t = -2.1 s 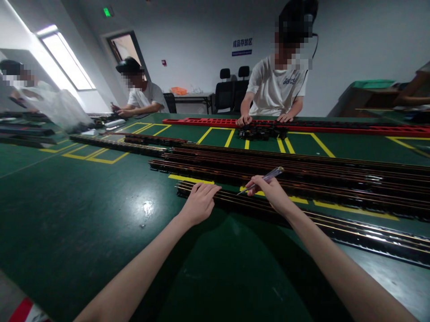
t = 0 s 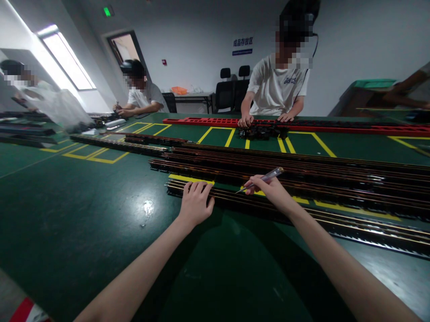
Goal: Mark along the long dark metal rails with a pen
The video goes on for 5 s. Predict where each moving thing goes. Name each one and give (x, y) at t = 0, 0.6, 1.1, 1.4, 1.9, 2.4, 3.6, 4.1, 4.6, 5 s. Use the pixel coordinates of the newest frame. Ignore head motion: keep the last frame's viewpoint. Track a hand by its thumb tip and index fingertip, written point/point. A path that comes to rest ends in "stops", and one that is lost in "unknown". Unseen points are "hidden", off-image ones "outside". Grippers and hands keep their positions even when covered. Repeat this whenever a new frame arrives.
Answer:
purple and yellow pen: (263, 179) (265, 178) (264, 179) (261, 180) (261, 180) (266, 180) (275, 178) (274, 178) (263, 180) (264, 181)
bundle of long dark metal rails: (272, 207) (271, 207) (269, 207) (267, 206) (267, 206) (267, 205) (268, 207) (267, 206) (257, 205) (257, 206)
left hand: (211, 196)/(214, 188) (210, 195)/(214, 187) (209, 195)/(217, 187) (206, 196)/(218, 187) (215, 198)/(219, 188) (219, 198)/(218, 189) (218, 197)/(220, 189) stops
right hand: (247, 176)/(245, 186) (249, 175)/(247, 186) (247, 176)/(245, 186) (244, 178)/(242, 186) (245, 177)/(243, 187) (249, 177)/(248, 188) (261, 179)/(258, 187) (260, 178)/(257, 187) (246, 179)/(245, 188) (247, 179)/(245, 188)

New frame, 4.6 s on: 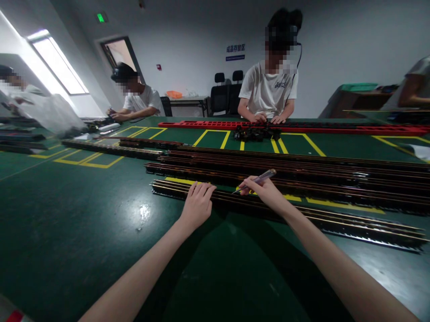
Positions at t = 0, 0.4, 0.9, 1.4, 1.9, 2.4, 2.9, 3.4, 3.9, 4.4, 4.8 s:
purple and yellow pen: (257, 180) (258, 180) (258, 181) (260, 179) (263, 178) (268, 177) (267, 177) (266, 177) (260, 179) stops
bundle of long dark metal rails: (253, 205) (253, 205) (252, 205) (251, 204) (250, 203) (250, 203) (250, 203) (250, 203) (243, 201) stops
left hand: (207, 198)/(216, 189) (208, 199)/(219, 188) (218, 200)/(218, 190) (215, 199)/(219, 191) (215, 199)/(220, 191) (215, 199)/(219, 191) (215, 199)/(220, 191) (215, 199)/(220, 190) (208, 199)/(218, 190) (206, 198)/(219, 188) (217, 201)/(219, 190)
right hand: (240, 179)/(240, 188) (241, 179)/(240, 188) (242, 179)/(240, 188) (244, 176)/(242, 187) (248, 177)/(248, 187) (255, 178)/(253, 187) (253, 177)/(252, 187) (252, 176)/(251, 187) (242, 177)/(242, 188) stops

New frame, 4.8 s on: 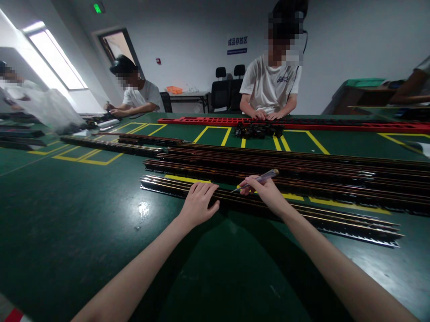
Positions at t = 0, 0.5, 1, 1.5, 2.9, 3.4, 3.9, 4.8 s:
bundle of long dark metal rails: (241, 200) (241, 200) (237, 199) (237, 199) (231, 198) (230, 197) (230, 197) (227, 197)
left hand: (216, 199)/(219, 188) (216, 198)/(218, 189) (212, 197)/(215, 188) (213, 197)/(216, 188) (205, 196)/(218, 187) (216, 199)/(218, 187) (217, 198)/(217, 189) (213, 196)/(216, 187)

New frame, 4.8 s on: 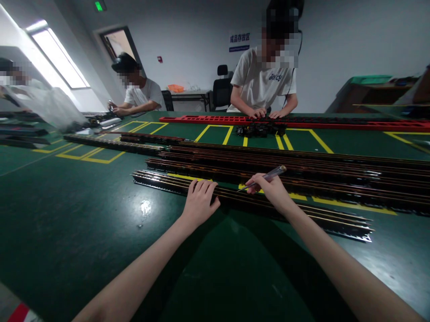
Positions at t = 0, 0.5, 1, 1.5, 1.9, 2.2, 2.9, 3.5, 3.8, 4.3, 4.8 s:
purple and yellow pen: (267, 176) (270, 176) (271, 176) (268, 176) (266, 179) (271, 179) (281, 184) (280, 186) (281, 185) (283, 183) (285, 182)
left hand: (215, 195)/(218, 186) (215, 195)/(218, 187) (215, 196)/(219, 188) (212, 196)/(221, 186) (211, 197)/(221, 186) (219, 198)/(222, 186) (226, 198)/(220, 187) (239, 201)/(231, 187) stops
right hand: (249, 176)/(247, 186) (254, 178)/(251, 185) (257, 177)/(253, 185) (253, 177)/(250, 186) (249, 178)/(247, 187) (252, 178)/(250, 187) (263, 180)/(260, 190) (263, 182)/(259, 190) (263, 178)/(260, 190) (269, 176)/(265, 190) (269, 177)/(264, 189)

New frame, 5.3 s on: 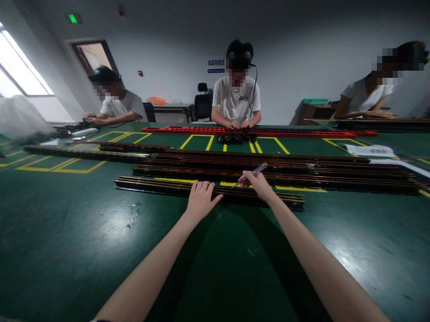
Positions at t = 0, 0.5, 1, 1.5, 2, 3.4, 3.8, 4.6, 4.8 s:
purple and yellow pen: (252, 174) (255, 173) (259, 173) (262, 174) (264, 173) (254, 174) (257, 173) (262, 173) (262, 173)
bundle of long dark metal rails: (210, 191) (211, 190) (211, 191) (211, 191) (211, 190) (196, 188) stops
left hand: (221, 194)/(214, 186) (221, 194)/(214, 186) (221, 194)/(214, 186) (221, 194)/(214, 185) (221, 194)/(214, 185) (209, 194)/(219, 183) (220, 195)/(219, 184) stops
right hand: (240, 170)/(240, 181) (241, 169)/(241, 180) (246, 170)/(247, 180) (252, 175)/(250, 181) (255, 175)/(253, 181) (241, 172)/(240, 181) (244, 174)/(244, 182) (251, 175)/(249, 181) (253, 174)/(251, 181)

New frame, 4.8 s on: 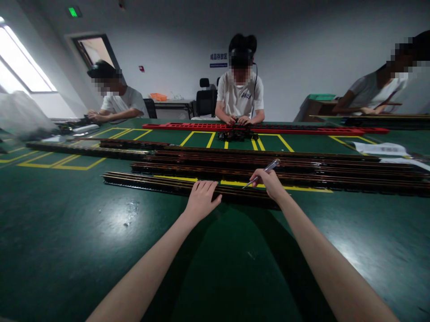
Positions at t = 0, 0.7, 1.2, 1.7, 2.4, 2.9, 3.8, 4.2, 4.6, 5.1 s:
purple and yellow pen: (264, 172) (263, 171) (257, 172) (255, 172) (260, 171) (263, 173) (261, 171) (259, 172) (262, 172) (269, 172)
bundle of long dark metal rails: (195, 187) (195, 187) (190, 187) (188, 186) (187, 186) (188, 187) (185, 186) (180, 185) stops
left hand: (220, 194)/(218, 184) (217, 193)/(218, 185) (212, 193)/(216, 186) (212, 193)/(219, 186) (220, 194)/(218, 186) (220, 194)/(218, 186) (216, 193)/(217, 185) (211, 193)/(219, 184) stops
right hand: (254, 173)/(252, 180) (252, 174)/(250, 180) (243, 173)/(244, 181) (241, 172)/(240, 181) (246, 174)/(245, 181) (253, 174)/(251, 180) (248, 172)/(249, 180) (244, 171)/(244, 180) (250, 173)/(249, 180) (258, 173)/(256, 180)

